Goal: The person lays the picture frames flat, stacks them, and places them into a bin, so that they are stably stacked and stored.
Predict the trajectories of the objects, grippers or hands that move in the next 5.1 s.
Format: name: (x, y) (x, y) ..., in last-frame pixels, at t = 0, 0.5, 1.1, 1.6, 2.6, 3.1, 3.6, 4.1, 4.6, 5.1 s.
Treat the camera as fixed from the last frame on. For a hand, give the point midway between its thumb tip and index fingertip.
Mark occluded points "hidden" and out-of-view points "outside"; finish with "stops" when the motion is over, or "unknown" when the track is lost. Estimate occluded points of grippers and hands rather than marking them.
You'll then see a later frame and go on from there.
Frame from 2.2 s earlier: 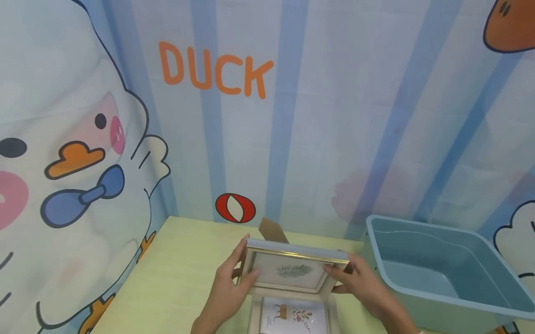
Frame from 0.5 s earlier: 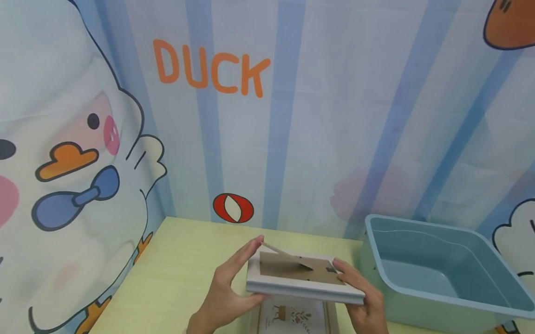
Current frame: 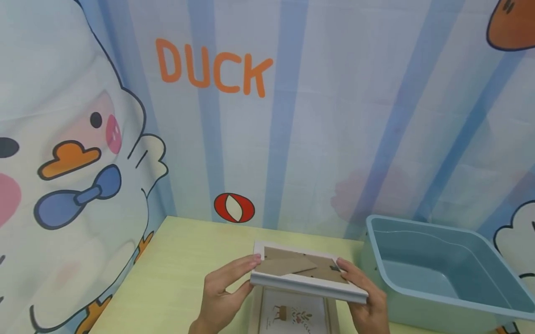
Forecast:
gold picture frame with green leaf print: (304, 272) (305, 274) (295, 281) (288, 289) (287, 291) (288, 289) (296, 292) (299, 297) (300, 300) (296, 303)
left hand: (259, 263) (257, 259) (253, 246) (249, 244) (246, 246) (248, 251) (255, 267) (258, 271) (259, 273) (259, 278)
right hand: (334, 267) (331, 266) (329, 257) (332, 254) (325, 277) (329, 277) (334, 279) (338, 284) (334, 282) (331, 290)

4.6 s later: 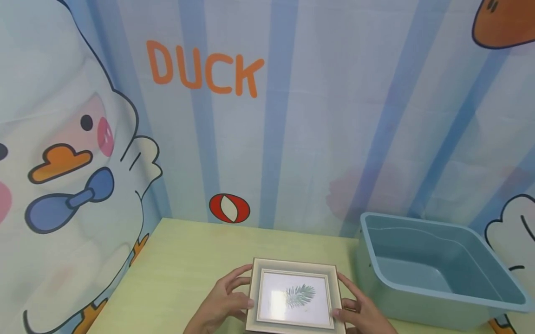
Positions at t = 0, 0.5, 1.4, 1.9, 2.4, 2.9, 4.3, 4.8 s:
gold picture frame with green leaf print: (295, 298) (292, 301) (291, 306) stops
left hand: (254, 273) (255, 277) (256, 285) (256, 285) (263, 273) (287, 294) stops
right hand: (329, 279) (326, 288) (326, 294) (326, 296) (327, 293) (336, 294) (468, 263) (467, 265)

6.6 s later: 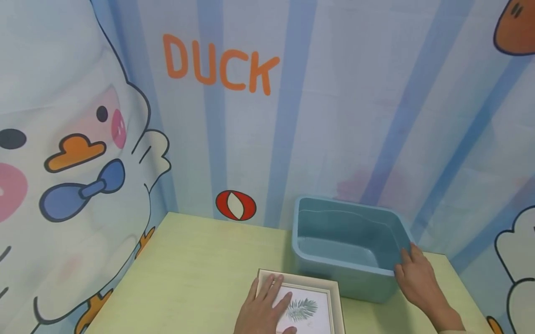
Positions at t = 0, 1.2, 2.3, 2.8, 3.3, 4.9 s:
blue plastic bin: (351, 248) (296, 237) stops
left hand: (292, 298) (291, 298) (266, 274) (253, 284) stops
right hand: (389, 248) (336, 239) unknown

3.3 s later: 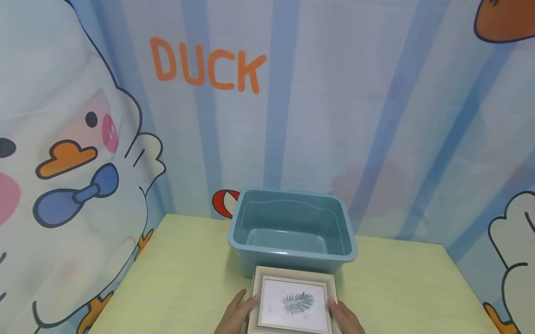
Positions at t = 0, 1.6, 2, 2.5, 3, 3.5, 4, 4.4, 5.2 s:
gold picture frame with green leaf print: (293, 303) (294, 311) (297, 312) (295, 314) (294, 317) (295, 314) (298, 312) (296, 309) (293, 310)

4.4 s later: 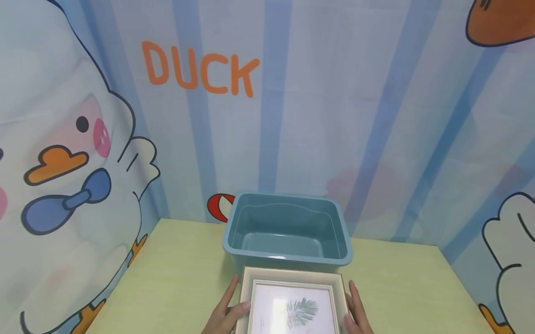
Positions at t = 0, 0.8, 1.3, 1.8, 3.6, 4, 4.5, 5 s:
left hand: (243, 278) (242, 282) (240, 272) (237, 275) (246, 286) (247, 286) stops
right hand: (340, 284) (331, 295) (332, 292) (331, 295) (333, 298) (334, 293) (336, 298) (334, 292)

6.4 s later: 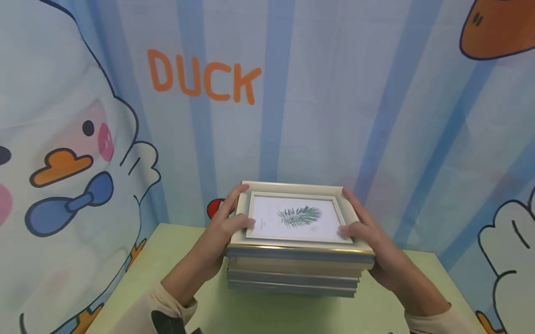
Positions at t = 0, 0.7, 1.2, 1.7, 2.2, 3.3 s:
gold picture frame with green leaf print: (297, 218) (292, 196) (290, 202) (288, 212) (286, 218) hidden
stack of picture frames: (294, 275) (291, 239) (288, 240) (287, 245) (285, 247) hidden
left hand: (252, 198) (257, 182) (260, 189) (261, 198) (260, 204) unknown
right hand: (337, 201) (323, 186) (318, 193) (315, 202) (313, 208) unknown

